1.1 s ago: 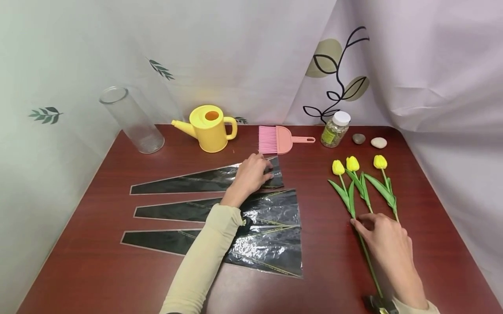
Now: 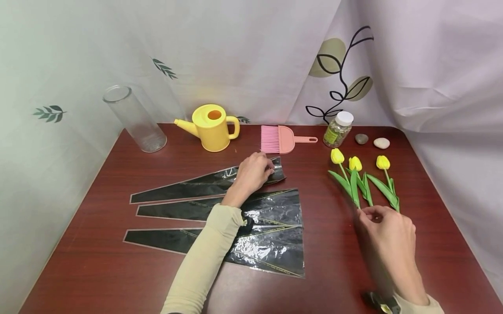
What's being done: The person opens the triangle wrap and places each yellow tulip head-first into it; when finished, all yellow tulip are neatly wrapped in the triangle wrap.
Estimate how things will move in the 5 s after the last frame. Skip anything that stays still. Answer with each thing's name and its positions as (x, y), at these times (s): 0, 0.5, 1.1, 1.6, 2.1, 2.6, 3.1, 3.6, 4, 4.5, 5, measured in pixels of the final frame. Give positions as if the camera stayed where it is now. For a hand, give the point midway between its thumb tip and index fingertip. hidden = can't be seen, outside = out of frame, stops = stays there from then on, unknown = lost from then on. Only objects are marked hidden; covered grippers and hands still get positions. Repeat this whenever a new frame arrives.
yellow tulip: (358, 208) (361, 194) (371, 179) (346, 172) (287, 176) (281, 180) (282, 180) (255, 181) (248, 181) (248, 180) (244, 181)
right hand: (362, 214) (361, 198) (361, 179) (335, 171) (284, 177) (320, 169) (325, 175) (295, 178) (287, 177) (306, 175) (299, 176)

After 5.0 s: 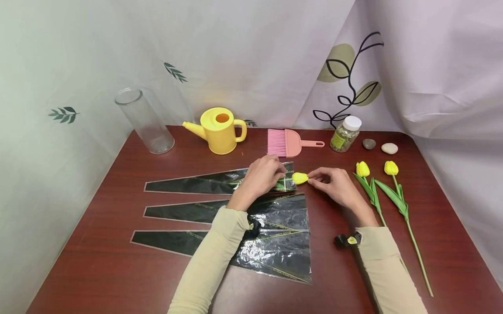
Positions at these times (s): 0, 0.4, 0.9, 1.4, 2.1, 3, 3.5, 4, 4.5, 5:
yellow tulip: (251, 183) (236, 183) stops
yellow tulip: (380, 213) (380, 213) (380, 213) (380, 213) (381, 215) (377, 201) (398, 198) (357, 204) (310, 210) (308, 211)
left hand: (283, 175) (282, 173) (287, 173) (293, 211) (291, 213) (293, 208) stops
right hand: (306, 180) (292, 181) (343, 182) (382, 219) (384, 223) (376, 208) (388, 199) (350, 206) (307, 212) (346, 208)

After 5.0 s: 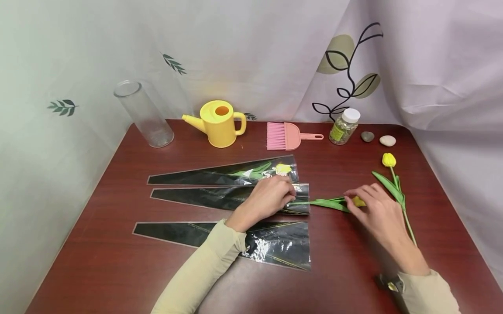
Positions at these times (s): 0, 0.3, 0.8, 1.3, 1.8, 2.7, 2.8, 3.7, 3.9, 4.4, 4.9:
yellow tulip: (307, 203) (307, 203) (306, 203) (276, 203) (274, 203) (272, 202) (268, 202) (248, 202) stops
left hand: (293, 199) (292, 199) (292, 199) (296, 199) (295, 199) (295, 199) (295, 199) (295, 197) (295, 197) (295, 201) (295, 224)
right hand: (345, 200) (346, 201) (345, 203) (318, 202) (315, 201) (330, 204) (327, 204) (306, 203) (306, 203) (347, 208) (417, 215)

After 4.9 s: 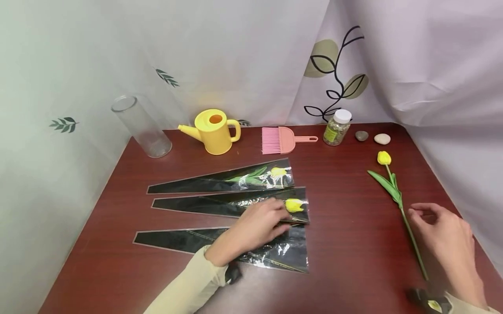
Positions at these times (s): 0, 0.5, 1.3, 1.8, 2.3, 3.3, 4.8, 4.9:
yellow tulip: (402, 208) (402, 208) (401, 208) (401, 207) (396, 205) (398, 220) (311, 246) (311, 246)
left hand: (289, 225) (285, 244) (287, 246) (289, 241) stops
right hand: (412, 212) (409, 215) (404, 216) (401, 215) (398, 214) (394, 227) (342, 250) (355, 246)

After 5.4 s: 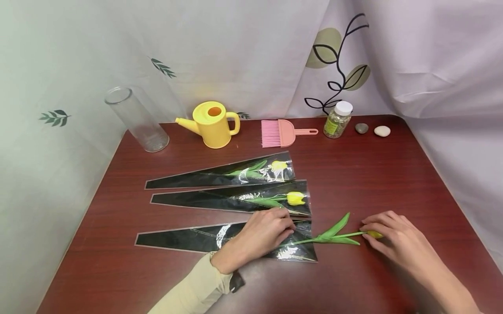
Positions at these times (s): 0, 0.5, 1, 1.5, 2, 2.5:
yellow tulip: (314, 240) (299, 243) (273, 246) (272, 246) (271, 245) hidden
right hand: (363, 239) (345, 248) (318, 254) (324, 252) (339, 257) unknown

